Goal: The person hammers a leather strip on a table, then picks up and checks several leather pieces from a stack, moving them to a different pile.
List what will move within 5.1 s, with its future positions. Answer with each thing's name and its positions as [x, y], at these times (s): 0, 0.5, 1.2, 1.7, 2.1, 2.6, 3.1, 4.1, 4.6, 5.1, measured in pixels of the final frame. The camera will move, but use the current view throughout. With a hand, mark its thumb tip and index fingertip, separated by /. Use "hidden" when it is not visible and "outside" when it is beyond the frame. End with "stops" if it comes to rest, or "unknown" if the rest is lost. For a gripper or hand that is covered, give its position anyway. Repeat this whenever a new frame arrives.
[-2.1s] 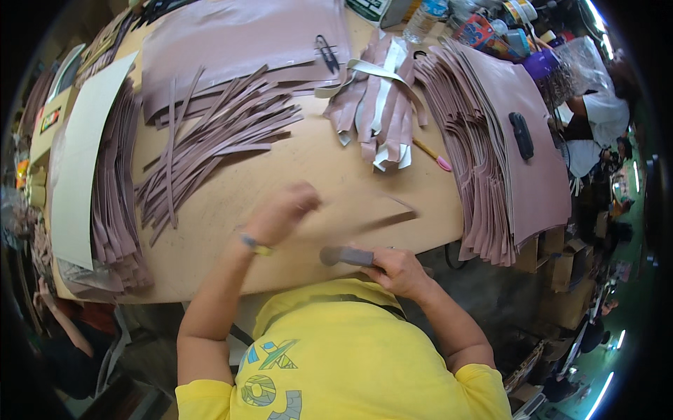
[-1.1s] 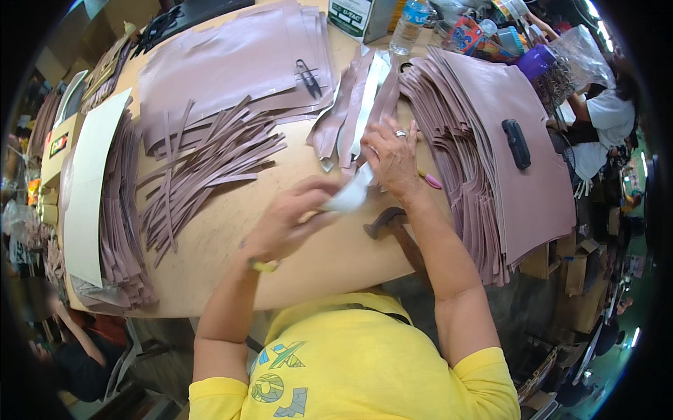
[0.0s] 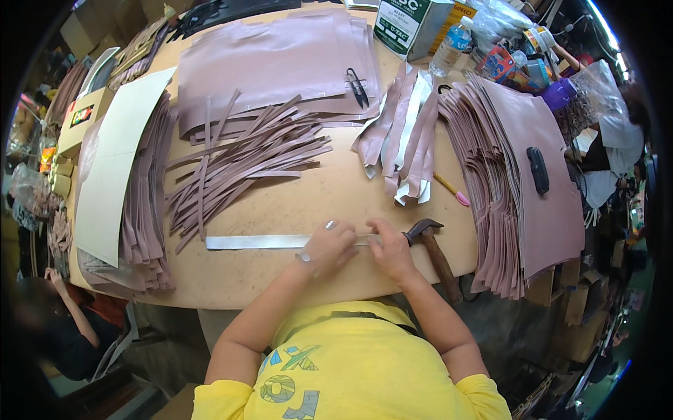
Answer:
hammer with wooden handle: [435, 254] [435, 254] [428, 256] [433, 260] [431, 258] [423, 255] [426, 252] [417, 256] [418, 252] [428, 241]
white-backed pink leather strip: [292, 241] [306, 245] [307, 248] [309, 247] [308, 247] [307, 247] [308, 246] [303, 246] [304, 244] [320, 231]
left hand: [354, 250]/[352, 241] [368, 250]/[369, 244] [377, 249]/[380, 237] [383, 247]/[386, 239] [387, 244]/[385, 241] [386, 244]/[385, 241] [377, 245]/[376, 241] [368, 246]/[368, 243] [374, 243]/[371, 241] [384, 236]/[384, 233]
right hand: [372, 240]/[369, 223] [386, 248]/[390, 227] [422, 266]/[432, 242] [424, 270]/[434, 243] [424, 266]/[426, 237] [419, 261]/[416, 233] [418, 261]/[418, 231] [410, 261]/[407, 234] [414, 256]/[410, 240] [426, 251]/[426, 230]

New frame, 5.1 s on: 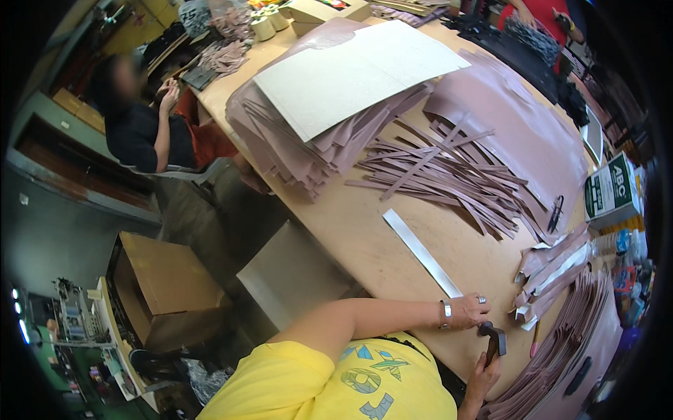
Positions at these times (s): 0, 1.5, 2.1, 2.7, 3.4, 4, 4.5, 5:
hammer with wooden handle: [491, 354] [495, 337] stops
white-backed pink leather strip: [439, 275] [435, 266] stops
right hand: [482, 359]/[496, 346] [490, 338]/[500, 328] stops

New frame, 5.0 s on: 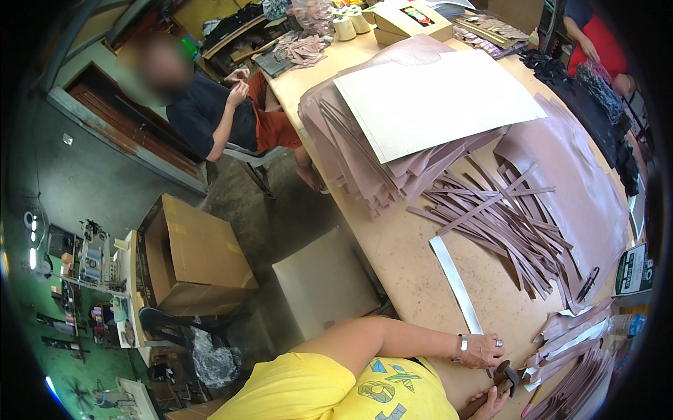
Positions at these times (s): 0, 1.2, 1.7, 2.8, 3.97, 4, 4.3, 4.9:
hammer with wooden handle: [502, 387] [502, 388] [500, 391] [494, 397] [495, 397] [495, 398] [494, 403] [501, 399]
left hand: [485, 368]/[489, 363] [487, 363]/[493, 360] [485, 362]/[490, 361] [481, 363]/[484, 360] [366, 149]/[361, 125] [365, 149]/[363, 125] [269, 111]/[309, 109] [389, 137]/[386, 147]
right hand: [493, 387]/[506, 379] [491, 389]/[503, 379] [493, 392]/[509, 382] [492, 391]/[503, 387] [494, 394]/[505, 388] [494, 394]/[505, 388] [491, 400]/[498, 396] [495, 394]/[499, 390]

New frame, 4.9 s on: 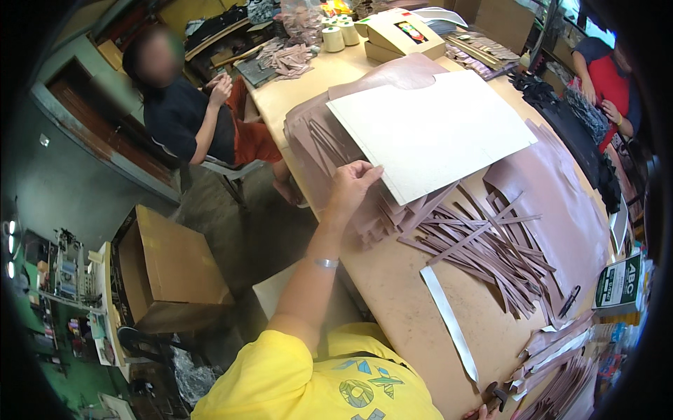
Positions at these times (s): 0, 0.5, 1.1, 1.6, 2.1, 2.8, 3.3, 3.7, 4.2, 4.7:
hammer with wooden handle: [490, 406] [489, 406] [488, 407] [485, 407] [482, 408] [481, 408] [479, 416] [475, 411] stops
left hand: [382, 167]/[378, 176] [281, 155]/[314, 121] outside outside [403, 231]/[399, 221] [447, 284]/[453, 271] [464, 376]/[471, 373] stops
right hand: [484, 403]/[487, 399] [484, 403]/[490, 397] [484, 403]/[495, 396] [484, 404]/[493, 397] [482, 403]/[491, 397] [482, 404]/[491, 396] [472, 415]/[490, 405] [467, 410]/[485, 396] stops

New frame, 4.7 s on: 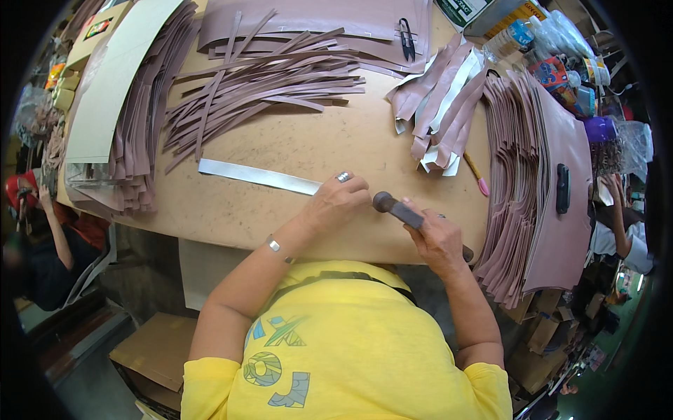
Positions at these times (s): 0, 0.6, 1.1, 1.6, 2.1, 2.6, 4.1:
hammer with wooden handle: [421, 223] [416, 218] [416, 213] [423, 203] [422, 207] [416, 213] [400, 217]
white-backed pink leather strip: [299, 185] [296, 185] [305, 177] [312, 171] [309, 174] [300, 181] [291, 184]
left hand: [363, 204]/[363, 202] [356, 204]/[356, 201] [366, 200]/[371, 195] [375, 198]/[370, 196] [366, 199]/[365, 196] [358, 200]/[358, 195] [342, 199]/[341, 195]
right hand: [408, 227]/[402, 199] [405, 221]/[398, 194] [411, 215]/[406, 196] [416, 214]/[422, 205] [412, 215]/[421, 208] [409, 216]/[401, 192] [392, 219]/[380, 195]

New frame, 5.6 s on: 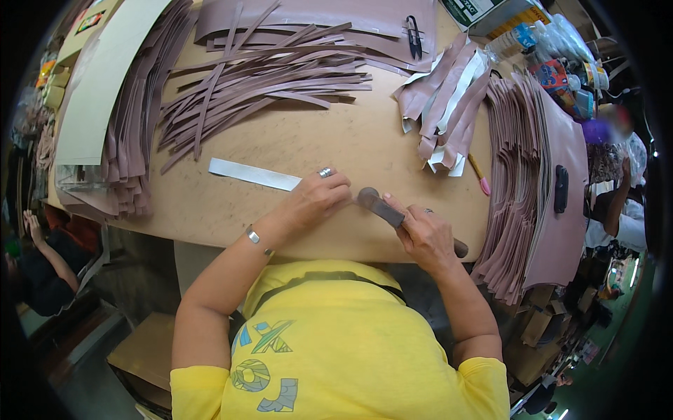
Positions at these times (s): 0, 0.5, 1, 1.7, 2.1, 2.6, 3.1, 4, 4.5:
hammer with wooden handle: [406, 222] [398, 216] [401, 224] [400, 217] [387, 217] [404, 223] [396, 220] [384, 214] [392, 216]
white-backed pink leather strip: [300, 185] [300, 185] [306, 186] [308, 188] [306, 188] [321, 194] [319, 194] [320, 196] [331, 198]
left hand: [347, 202]/[345, 199] [337, 200]/[336, 197] [342, 202]/[342, 198] [327, 199]/[326, 195] [326, 199]/[325, 194] [337, 205]/[337, 201] [333, 205]/[333, 200] [313, 200]/[314, 195] [324, 201]/[323, 196]
right hand: [398, 224]/[384, 197] [390, 220]/[376, 193] [395, 227]/[382, 201] [392, 219]/[375, 193] [383, 218]/[360, 191] [400, 223]/[381, 198] [391, 221]/[371, 195] [379, 217]/[355, 189] [385, 219]/[365, 193]

